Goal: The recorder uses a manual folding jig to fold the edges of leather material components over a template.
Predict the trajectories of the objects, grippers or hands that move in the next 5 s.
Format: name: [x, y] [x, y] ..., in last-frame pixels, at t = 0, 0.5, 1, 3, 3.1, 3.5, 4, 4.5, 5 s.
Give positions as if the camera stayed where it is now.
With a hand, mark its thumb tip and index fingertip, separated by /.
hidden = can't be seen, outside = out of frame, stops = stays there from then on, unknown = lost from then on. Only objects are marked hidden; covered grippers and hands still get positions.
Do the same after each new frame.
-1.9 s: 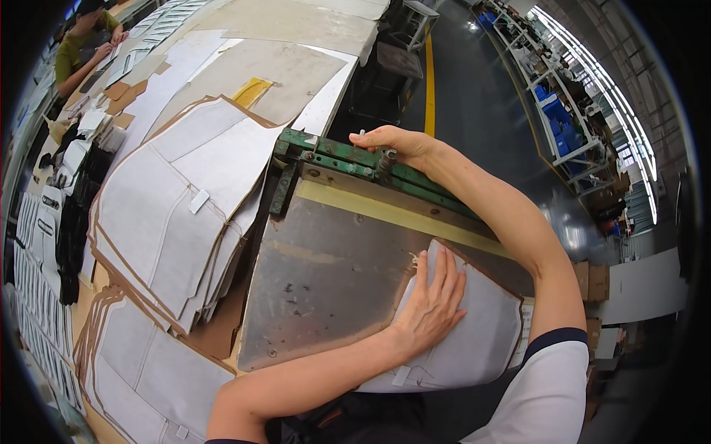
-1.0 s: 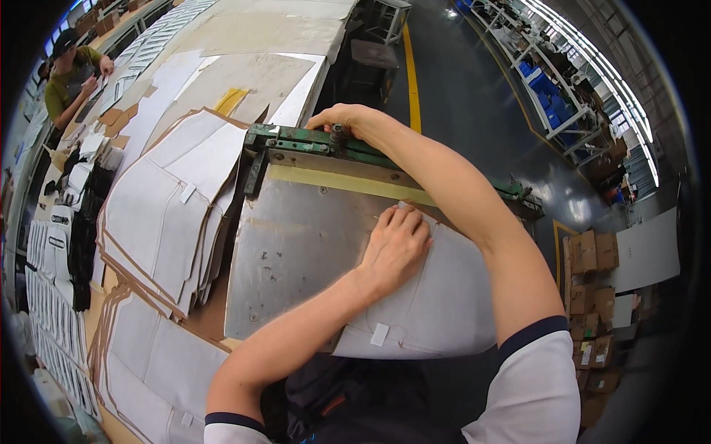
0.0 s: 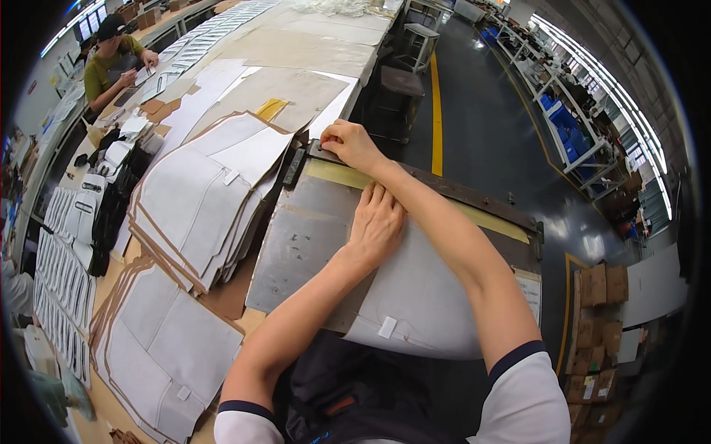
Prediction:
left hand: [401, 216]/[402, 194] [392, 214]/[383, 179] [396, 216]/[388, 185] [403, 218]/[390, 186] [403, 219]/[390, 186] [394, 212]/[386, 185] [388, 204]/[384, 182] [392, 210]/[386, 185] [394, 210]/[387, 184]
right hand: [322, 144]/[321, 142] [318, 147]/[327, 143] [317, 145]/[322, 141] [412, 172]/[417, 173] [411, 172]/[417, 173] [406, 166]/[412, 167] [414, 171]/[419, 171] stops

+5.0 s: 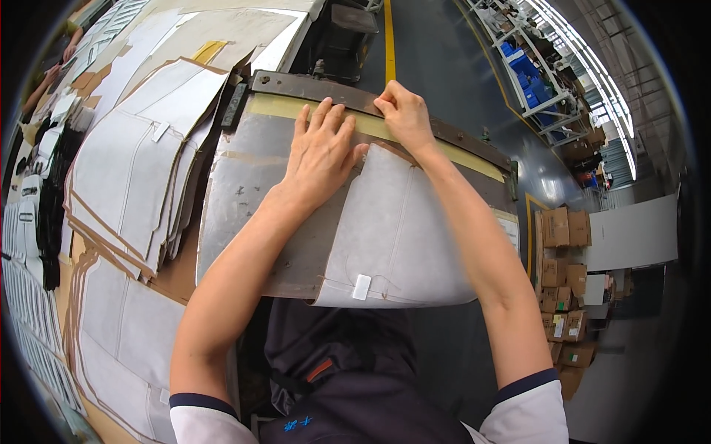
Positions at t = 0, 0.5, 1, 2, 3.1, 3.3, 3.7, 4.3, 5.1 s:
white-backed leather panel with brown edges: [398, 235] [398, 235] [398, 235] [398, 235] [416, 241] [410, 240] [405, 242] [404, 231] [403, 218]
green and steel hinged folding bar: [371, 104] [371, 104] [371, 104] [371, 108] [393, 119] stops
left hand: [361, 146]/[351, 117] [359, 149]/[351, 118] [353, 138]/[348, 106] [375, 166]/[375, 138] [374, 183]/[377, 159] [392, 202]/[394, 168] [401, 195]/[385, 151] [381, 160]/[368, 123] [394, 161]/[374, 122]
right hand: [378, 98]/[386, 102] [374, 99]/[380, 100] [370, 103]/[376, 96] [301, 65]/[307, 77] [457, 158]/[459, 153] [454, 237]/[462, 212] [444, 217]/[452, 186] [433, 172]/[436, 146] [425, 176]/[439, 148]

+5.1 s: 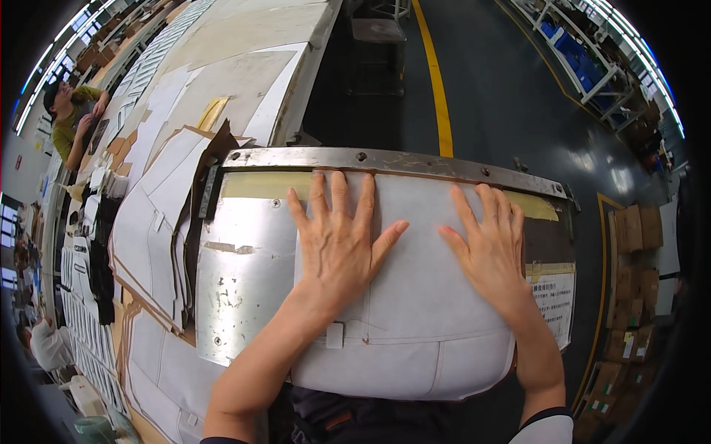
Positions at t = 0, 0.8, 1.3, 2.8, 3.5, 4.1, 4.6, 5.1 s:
white-backed leather panel with brown edges: [405, 294] [412, 298] [436, 306] [408, 294] [408, 298] [408, 340] [378, 360] [376, 365]
left hand: [394, 224]/[365, 178] [390, 224]/[363, 176] [365, 214]/[355, 176] [367, 226]/[361, 192] [377, 225]/[367, 193] [356, 305]/[356, 279] [340, 314]/[326, 276] [342, 319]/[326, 277]
right hand: [442, 233]/[459, 192] [427, 238]/[449, 190] [412, 239]/[444, 192] [433, 249]/[458, 209] [448, 238]/[466, 203] [461, 317]/[476, 292] [354, 271]/[344, 253] [349, 291]/[333, 257]

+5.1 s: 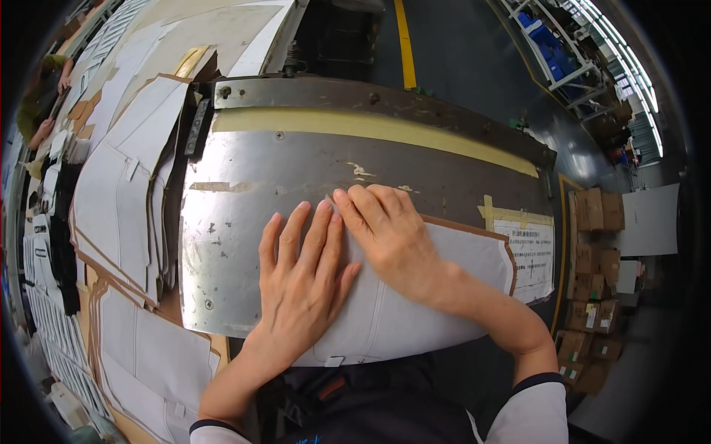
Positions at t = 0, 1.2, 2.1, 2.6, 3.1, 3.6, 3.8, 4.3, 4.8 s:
white-backed leather panel with brown edges: [394, 311] [400, 299] [408, 301] [404, 301] [408, 296] [410, 309] [414, 299] [418, 290] [479, 294]
left hand: [350, 266]/[334, 218] [318, 262]/[331, 206] [315, 241]/[335, 198] [316, 240]/[334, 196] [338, 241]/[361, 202] [348, 244]/[373, 204] [341, 243]/[370, 203] [342, 242]/[372, 203] [304, 285]/[329, 256]
right hand: [357, 233]/[344, 194] [369, 227]/[356, 200] [374, 233]/[365, 203] [390, 240]/[383, 207] [411, 243]/[405, 212] [392, 244]/[390, 214] [428, 251]/[427, 222] [492, 336]/[500, 323] [564, 279]/[565, 282]

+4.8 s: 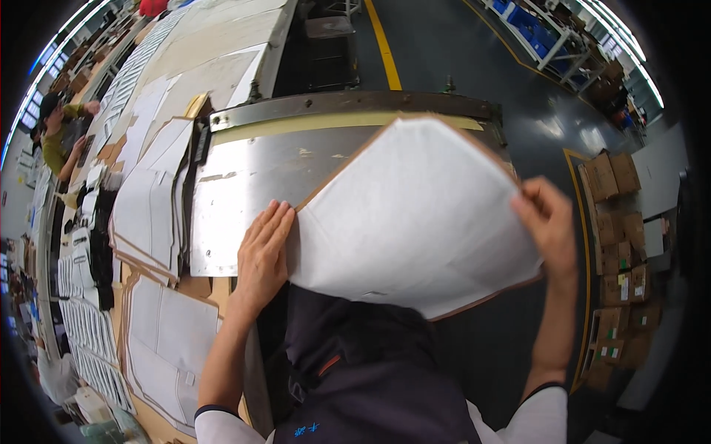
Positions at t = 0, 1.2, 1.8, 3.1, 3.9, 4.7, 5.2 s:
white-backed leather panel with brown edges: [413, 222] [350, 220] [360, 206] [355, 200] [353, 201] [346, 197] [354, 198]
left hand: [277, 237]/[291, 211] [334, 313]/[333, 306] [336, 160]/[330, 130] [327, 137]/[321, 114] [332, 143]/[318, 116] [328, 148]/[307, 121] [326, 158]/[313, 161]
right hand: [510, 199]/[517, 204] [351, 187]/[350, 154] [374, 179]/[370, 145] [369, 158]/[381, 128] [374, 147]/[390, 119] [388, 148]/[393, 122] [387, 153]/[397, 128]

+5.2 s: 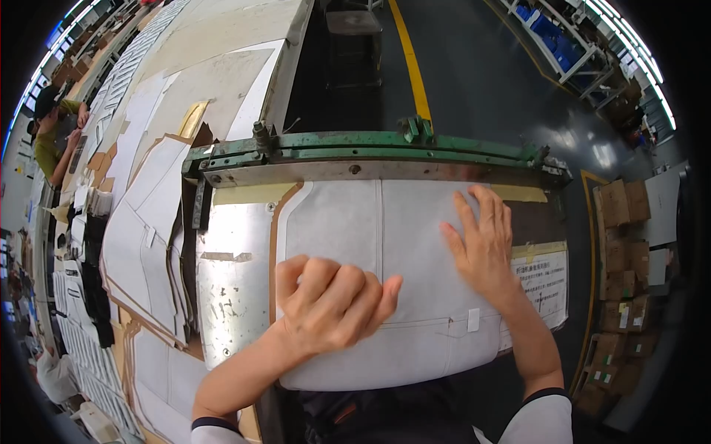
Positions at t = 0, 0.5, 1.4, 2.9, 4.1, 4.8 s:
white-backed leather panel with brown edges: [398, 283] [396, 284] [399, 318] [389, 335] [396, 329] [407, 327]
left hand: [381, 264]/[363, 266] [370, 253]/[351, 208] [353, 285]/[348, 263] [314, 289]/[328, 255] [338, 278]/[352, 241] [354, 285]/[375, 249]
right hand: [442, 228]/[458, 197] [444, 230]/[460, 199] [462, 282]/[475, 263] [355, 260]/[342, 244] [395, 257]/[392, 251] [433, 275]/[431, 255]

